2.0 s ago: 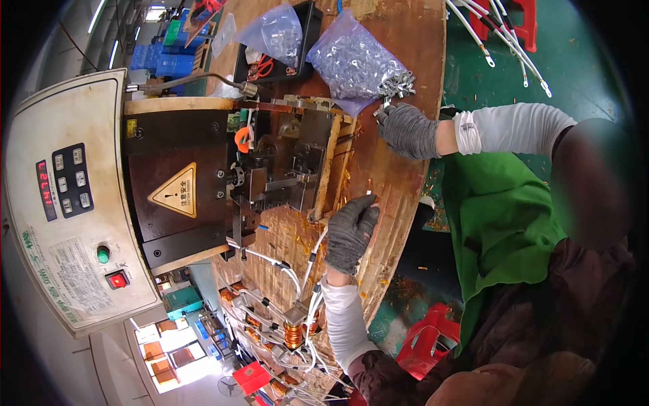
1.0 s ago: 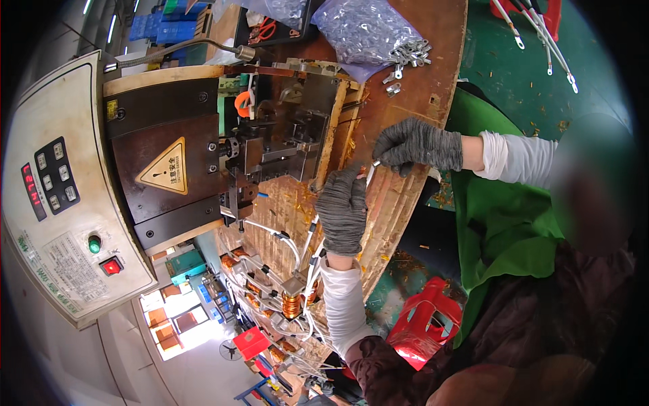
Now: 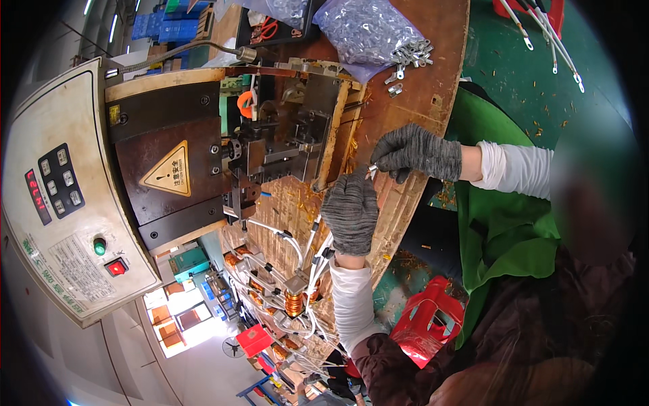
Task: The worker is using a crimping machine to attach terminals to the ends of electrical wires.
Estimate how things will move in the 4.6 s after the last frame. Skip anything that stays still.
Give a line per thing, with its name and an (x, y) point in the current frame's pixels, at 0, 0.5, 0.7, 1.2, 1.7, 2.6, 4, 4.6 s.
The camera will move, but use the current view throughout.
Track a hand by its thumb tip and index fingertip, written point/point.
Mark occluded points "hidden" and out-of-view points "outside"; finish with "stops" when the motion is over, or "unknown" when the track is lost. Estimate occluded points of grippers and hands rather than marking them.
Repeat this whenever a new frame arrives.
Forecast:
copper coil with white wire leads: (294, 303) (294, 307) (293, 301) (292, 300) (292, 303) (286, 298) (289, 292) (288, 291)
silver ring terminal: (373, 167) (370, 170) (375, 167) (376, 167) (369, 165) (313, 148) (305, 155) (302, 151)
left hand: (364, 178)/(361, 169) (364, 182)/(361, 172) (372, 179)/(372, 170) (369, 180)/(369, 174) (361, 180)/(362, 165) (302, 195)/(299, 178) (291, 195)/(289, 189) (292, 195)/(290, 189)
right hand: (382, 164)/(376, 164) (376, 167)/(374, 166) (383, 164)/(380, 163) (384, 162)/(379, 159) (376, 159)/(374, 154) (316, 143)/(310, 145) (304, 140)/(302, 141) (303, 141)/(300, 143)

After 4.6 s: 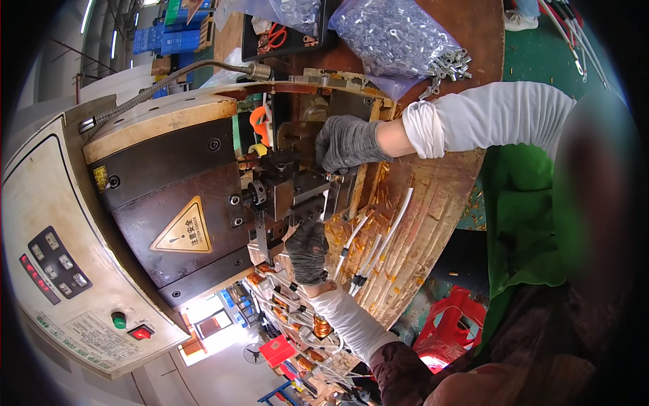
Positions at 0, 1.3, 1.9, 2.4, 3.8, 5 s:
copper coil with white wire leads: (321, 326) (321, 327) (318, 329) (310, 347) (319, 331) (328, 336)
silver ring terminal: (330, 178) (333, 177) (336, 174) (257, 284) hidden hidden
left hand: (320, 225)/(317, 217) (321, 223)/(318, 214) (324, 222)/(323, 210) (274, 291)/(284, 277) (421, 217)/(412, 195) (408, 217)/(410, 199)
right hand: (330, 167)/(327, 168) (335, 163)/(333, 162) (332, 163)/(331, 164) (394, 163)/(395, 163) (430, 209)/(433, 196) (447, 131)/(448, 125)

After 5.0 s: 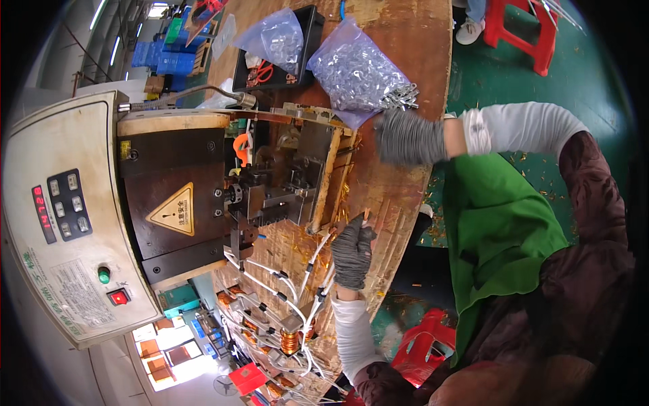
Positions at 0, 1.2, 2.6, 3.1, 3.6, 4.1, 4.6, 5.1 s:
silver ring terminal: hidden (361, 195) (364, 204) (362, 212) (325, 199) (296, 196) stops
left hand: (361, 232)/(363, 216) (358, 221)/(358, 210) (367, 221)/(351, 205) (362, 226)/(357, 213) (321, 236)/(318, 227) (291, 235)/(290, 230) (285, 235)/(285, 230) (285, 234)/(285, 232)
right hand: (396, 156)/(396, 151) (365, 193)/(361, 191) (370, 201)/(365, 201) (364, 204)/(359, 202) (328, 191)/(322, 192) (300, 190)/(294, 189) stops

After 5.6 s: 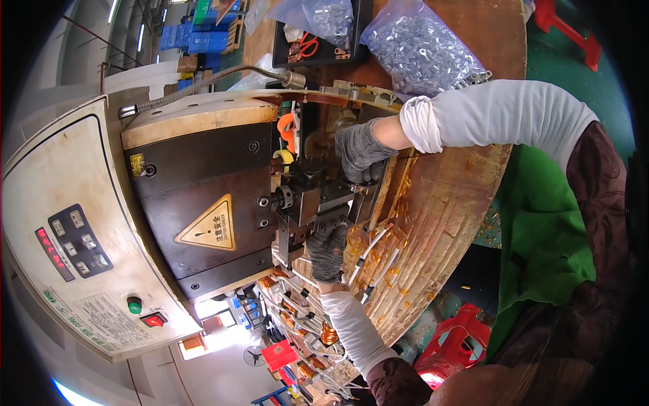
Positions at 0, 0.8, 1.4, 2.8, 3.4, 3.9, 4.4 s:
copper coil with white wire leads: (330, 334) (330, 348) (324, 340) stops
silver ring terminal: (354, 190) (241, 304) hidden hidden hidden hidden hidden
left hand: (342, 227)/(341, 222) (311, 296)/(305, 284) (315, 287)/(309, 278) (403, 271)/(404, 261) (404, 266)/(407, 255) (408, 266)/(411, 254) (407, 269)/(411, 261)
right hand: (354, 181)/(357, 180) (425, 182)/(426, 179) (431, 245)/(426, 239) (425, 249)/(423, 245) (452, 128)/(445, 113) (442, 136)/(429, 123) (416, 248)/(410, 244)

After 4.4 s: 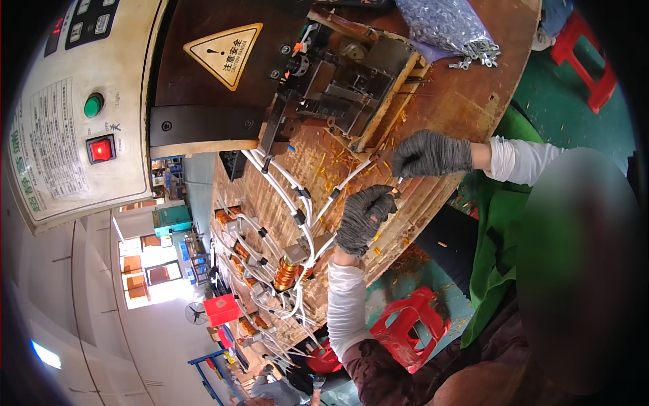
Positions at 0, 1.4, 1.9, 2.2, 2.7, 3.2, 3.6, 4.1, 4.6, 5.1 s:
left hand: (391, 198)/(394, 195) (394, 195)/(394, 187) (392, 195)/(393, 186) (392, 196)/(392, 186) (392, 194)/(393, 185) (391, 196)/(391, 185) (394, 195)/(393, 183) (343, 178)/(334, 166) (365, 183)/(361, 172) (366, 179)/(370, 168)
right hand: (404, 177)/(398, 172) (406, 184)/(401, 181) (404, 183)/(399, 180) (407, 186)/(402, 181) (405, 182)/(401, 178) (403, 184)/(399, 182) (406, 182)/(402, 178) (466, 89)/(462, 82) (456, 66)/(442, 53) (429, 66)/(423, 60)

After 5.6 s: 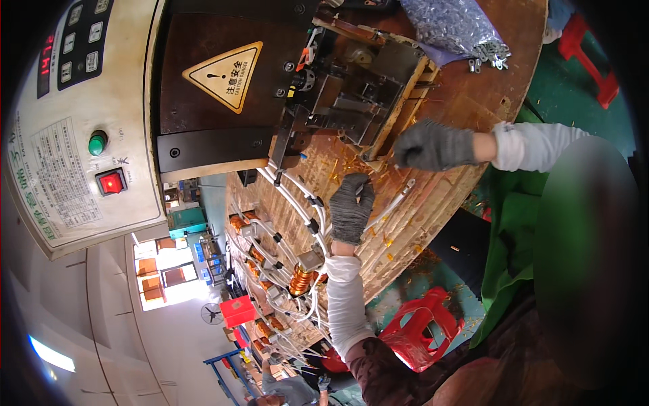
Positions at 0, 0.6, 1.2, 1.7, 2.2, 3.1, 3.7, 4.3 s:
copper coil with white wire leads: (301, 280) (299, 280) (300, 282) (291, 282) (287, 287) (309, 252) (300, 273) (305, 268)
silver ring terminal: (396, 166) (365, 190) (358, 183) hidden hidden hidden (375, 157) (388, 161)
left hand: (371, 185)/(367, 178) (379, 191)/(367, 180) (352, 191)/(354, 183) (304, 203)/(292, 195) (249, 155)/(258, 156) (255, 172)/(252, 167) (368, 177)/(372, 162) (373, 175)/(374, 162)
right hand: (409, 160)/(402, 158) (367, 190)/(384, 193) (367, 184)/(375, 177) (381, 173)/(385, 167) (382, 169)/(389, 164) (386, 156)/(397, 155) (382, 158)/(384, 153) (396, 161)/(390, 158)

